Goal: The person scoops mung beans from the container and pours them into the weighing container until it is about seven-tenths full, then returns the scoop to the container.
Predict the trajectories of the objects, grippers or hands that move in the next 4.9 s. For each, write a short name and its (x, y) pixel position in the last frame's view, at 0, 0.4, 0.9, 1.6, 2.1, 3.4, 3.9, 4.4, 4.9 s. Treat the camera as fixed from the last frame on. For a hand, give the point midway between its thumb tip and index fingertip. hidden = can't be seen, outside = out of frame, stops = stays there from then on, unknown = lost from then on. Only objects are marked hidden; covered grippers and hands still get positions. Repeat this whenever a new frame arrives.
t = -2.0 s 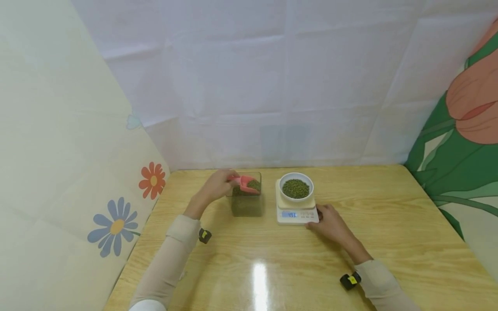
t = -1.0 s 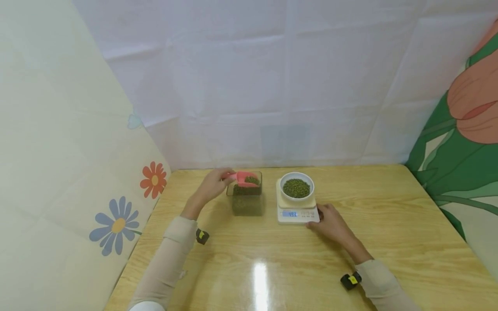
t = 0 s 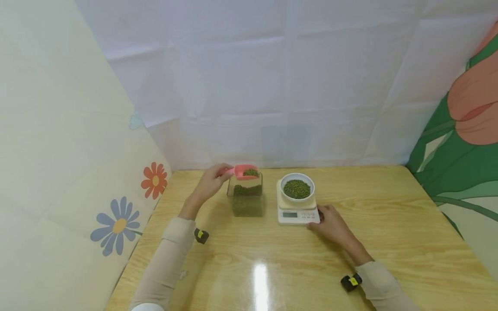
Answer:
pink plastic scoop: (244, 172) (250, 170) (261, 168) (274, 169) (280, 172) (284, 174) (285, 174) (283, 174) (279, 174)
left hand: (236, 172) (242, 170) (253, 169) (268, 167) (274, 170) (281, 173) (280, 172) (278, 172) (275, 172)

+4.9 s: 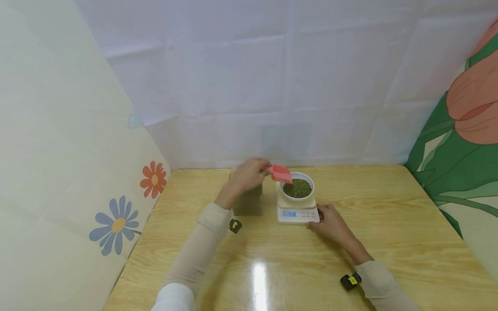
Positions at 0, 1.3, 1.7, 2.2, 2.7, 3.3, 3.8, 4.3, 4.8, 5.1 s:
pink plastic scoop: (279, 173) (263, 170) (254, 170) (244, 172) (241, 176) (243, 182) (244, 183) (247, 184) stops
left hand: (274, 171) (257, 169) (248, 169) (238, 171) (234, 175) (237, 183) (239, 183) (243, 183) stops

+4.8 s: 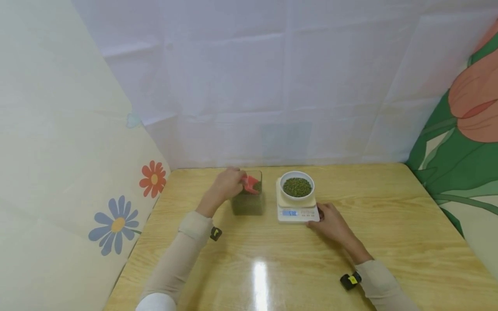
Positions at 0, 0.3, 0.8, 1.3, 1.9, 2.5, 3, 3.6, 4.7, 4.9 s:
pink plastic scoop: (250, 183) (250, 183) (250, 182) (248, 181) (247, 180) (244, 178) (242, 177) (242, 174) (252, 172) (256, 172)
left hand: (246, 184) (246, 182) (246, 181) (244, 179) (241, 178) (238, 176) (235, 175) (234, 174) (244, 172) (248, 172)

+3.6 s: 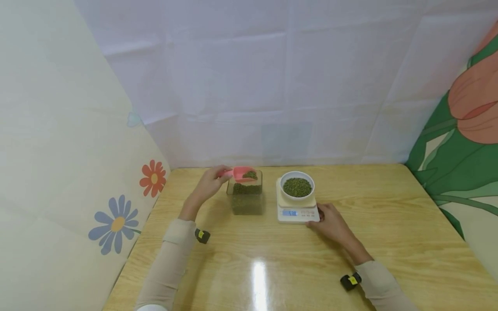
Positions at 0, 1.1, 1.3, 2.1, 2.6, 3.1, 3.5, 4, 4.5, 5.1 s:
pink plastic scoop: (242, 174) (252, 172) (256, 172) (268, 171) (274, 172) (279, 172) stops
left hand: (234, 173) (244, 171) (248, 171) (261, 170) (268, 171) (273, 171) stops

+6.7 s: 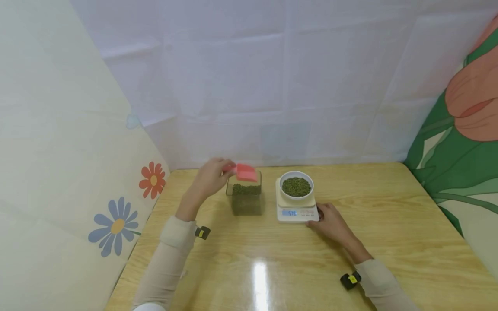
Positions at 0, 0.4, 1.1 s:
pink plastic scoop: (244, 171) (243, 180) (247, 186)
left hand: (238, 170) (239, 179) (245, 184)

